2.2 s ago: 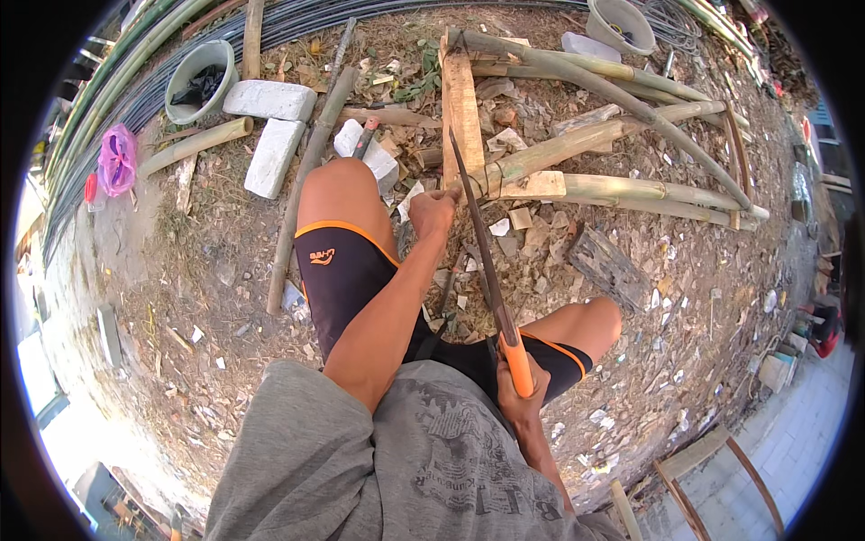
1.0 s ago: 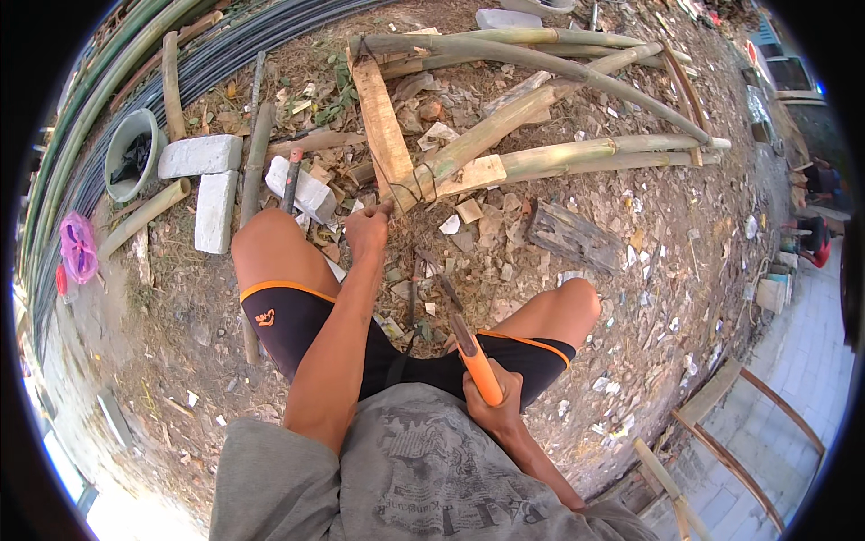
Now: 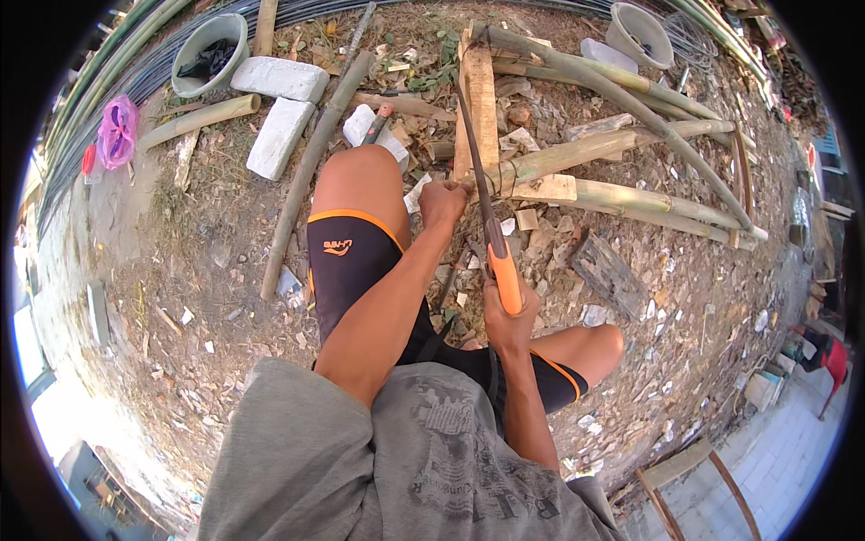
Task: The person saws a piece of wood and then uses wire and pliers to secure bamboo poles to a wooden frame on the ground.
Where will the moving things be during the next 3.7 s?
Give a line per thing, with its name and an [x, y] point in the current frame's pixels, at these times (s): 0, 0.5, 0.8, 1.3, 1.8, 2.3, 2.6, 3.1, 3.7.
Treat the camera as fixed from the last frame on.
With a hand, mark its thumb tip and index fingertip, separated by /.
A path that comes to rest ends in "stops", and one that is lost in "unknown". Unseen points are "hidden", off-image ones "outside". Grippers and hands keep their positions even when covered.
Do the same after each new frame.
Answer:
hand saw with orange handle: [491, 216] [489, 238] [507, 273] [494, 226] [497, 292] [500, 309] [486, 229] [490, 288] [484, 203]
left hand: [469, 187]/[463, 197] [464, 189]/[457, 197] [479, 178]/[471, 186] [472, 180]/[464, 193] [460, 179]/[459, 193] [455, 169]/[451, 176] [460, 172]/[454, 185] [455, 158]/[451, 175] [462, 161]/[453, 173]
right hand: [493, 298]/[493, 295] [498, 322]/[498, 313] [509, 364]/[510, 345] [495, 306]/[496, 301] [501, 381]/[502, 373] [505, 397]/[507, 385] [488, 297]/[488, 286] [496, 381]/[498, 370] [487, 274]/[487, 268]

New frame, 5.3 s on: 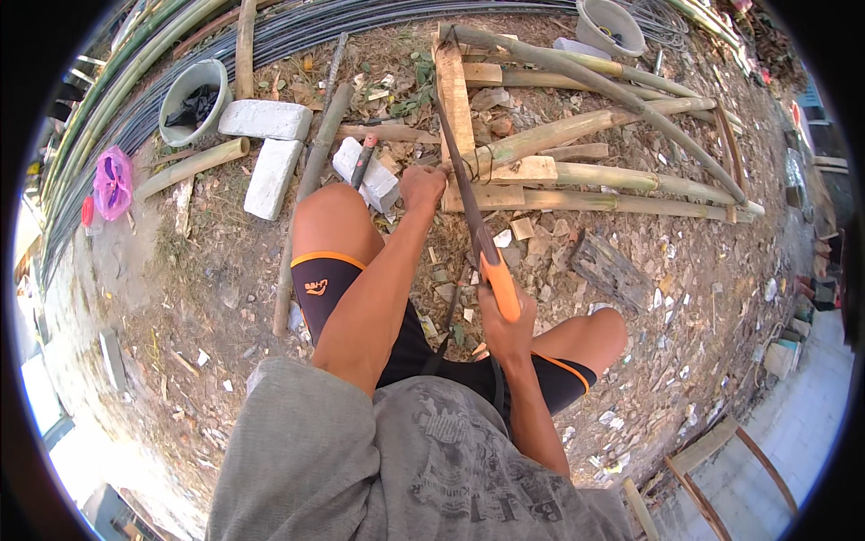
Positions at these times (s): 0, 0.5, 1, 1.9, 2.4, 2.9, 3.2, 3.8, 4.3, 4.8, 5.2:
hand saw with orange handle: [476, 225] [490, 284] [475, 218] [482, 249] [490, 246] [479, 230] [486, 293] [508, 327] [497, 316] [495, 280] [484, 284]
left hand: [450, 168]/[442, 178] [443, 161]/[435, 176] [453, 164]/[447, 174] [447, 159]/[441, 173] [438, 128]/[417, 129] [503, 158]/[491, 136] [496, 158]/[482, 132] [501, 159]/[486, 130] [506, 157]/[495, 128] stops
right hand: [487, 297]/[488, 290] [500, 351]/[499, 346] [494, 282]/[493, 270] [493, 330]/[491, 319] [478, 290]/[483, 289] [473, 298]/[479, 289] [487, 376]/[495, 370] [507, 396]/[510, 391] [501, 391]/[507, 389] [498, 348]/[501, 346] [488, 339]/[491, 334]

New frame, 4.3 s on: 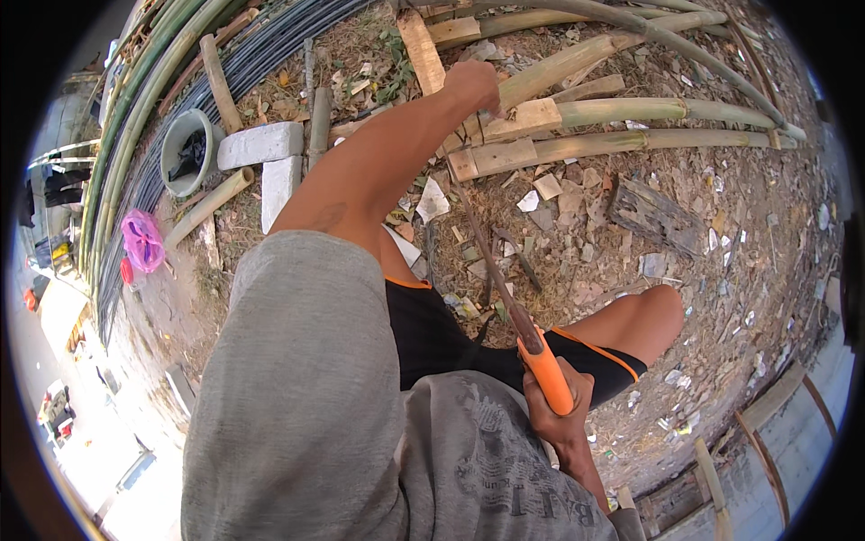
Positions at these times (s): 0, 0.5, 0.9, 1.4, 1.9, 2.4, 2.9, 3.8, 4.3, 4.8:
hand saw with orange handle: [511, 300] [503, 261] [493, 268] [482, 227] [497, 288] [494, 270] [484, 223] [436, 161] [469, 265] [477, 272]
left hand: [499, 118]/[480, 90] [502, 121]/[482, 95] [499, 122]/[480, 94] [509, 122]/[486, 95] [498, 118]/[476, 94] [498, 122]/[478, 98] [507, 120]/[488, 95] [495, 122]/[467, 104] [481, 116]/[450, 99] [484, 118]/[450, 101]
right hand: [525, 382]/[531, 380] [517, 336]/[520, 333] [505, 327]/[508, 321] [489, 274]/[490, 271] [504, 352]/[508, 344] [502, 332]/[506, 312] [490, 271]/[488, 257] [460, 255]/[470, 245] [495, 367]/[509, 360] [499, 357]/[508, 335]

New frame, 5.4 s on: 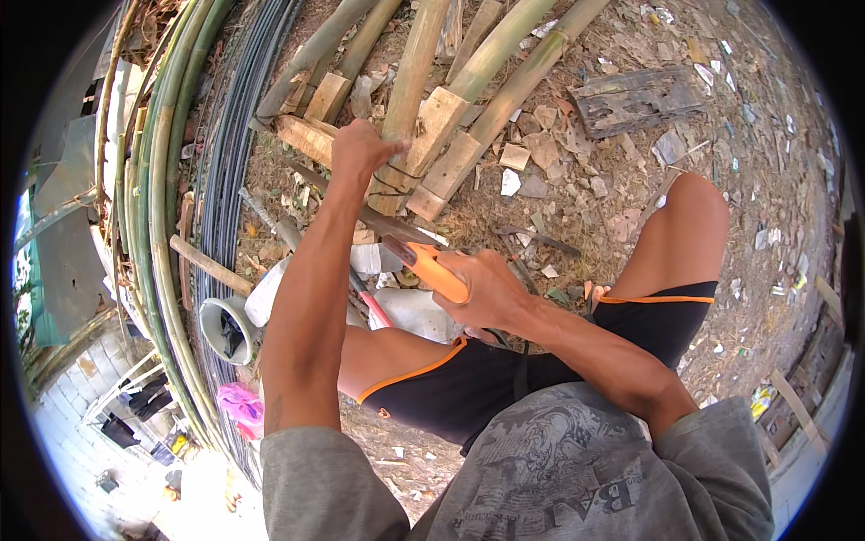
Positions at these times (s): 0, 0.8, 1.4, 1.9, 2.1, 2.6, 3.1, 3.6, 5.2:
hand saw with orange handle: [387, 235] [401, 229] [439, 274] [399, 271] [309, 286] [329, 385] [332, 401] stops
left hand: [404, 148]/[370, 158] [411, 151]/[376, 153] [411, 149]/[378, 142] [323, 286]/[296, 257] [351, 373]/[344, 363] [367, 412]/[377, 390] [374, 390]/[379, 375] [312, 400]/[313, 382] [339, 427]/[336, 411]
right hand: [462, 313]/[462, 292] [450, 289]/[451, 271] [500, 346]/[505, 331] [435, 332]/[443, 308] [350, 327]/[355, 312] [373, 394]/[355, 386] [374, 347]/[372, 337] [360, 401]/[359, 393] [387, 423]/[378, 413]

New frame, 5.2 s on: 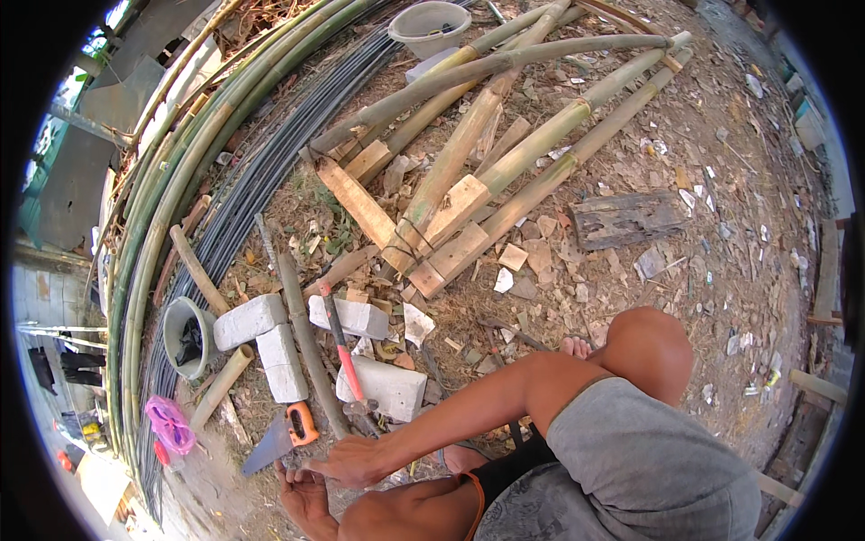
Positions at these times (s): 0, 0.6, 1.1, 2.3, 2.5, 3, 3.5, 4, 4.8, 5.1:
thin metal tie wire: hidden hidden hidden [224, 487] [235, 491] [254, 513] outside [250, 399] [239, 414] [250, 421]
left hand: [273, 473]/[275, 456] outside unknown
right hand: [332, 480]/[325, 467] [283, 455]/[282, 449] [217, 369]/[226, 376] [285, 477]/[282, 456] [290, 482]/[299, 473] [295, 470]/[290, 469] [381, 427]/[377, 419] [231, 310]/[242, 318] [245, 355]/[241, 371] [248, 404]/[249, 402]

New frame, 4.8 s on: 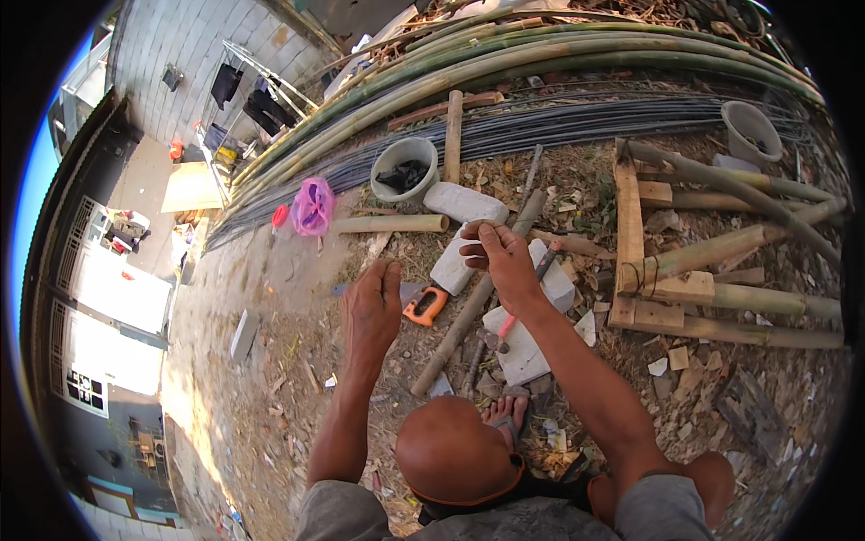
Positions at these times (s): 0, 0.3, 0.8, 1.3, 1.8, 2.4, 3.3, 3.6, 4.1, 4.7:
thin metal tie wire: [432, 254] [432, 266] [415, 254] [429, 250] [423, 242] [417, 251] [258, 242] [317, 289] [364, 281] [461, 241]
left hand: [395, 267]/[393, 267] [416, 269]/[414, 268] [407, 254]/[422, 259] [421, 268]/[428, 256] [410, 260]/[411, 246] [406, 266]/[411, 254] [160, 173]/[159, 169] [148, 264]/[147, 262] [144, 314]/[143, 312] [426, 217]/[434, 223]
right hand: [483, 226]/[465, 232] [448, 256]/[443, 255] [437, 255]/[440, 248] [447, 237]/[444, 229] [435, 235]/[426, 247] [439, 265]/[443, 264] [387, 312]/[388, 305] [475, 294]/[470, 286] [540, 273]/[535, 269] [502, 272]/[498, 265]

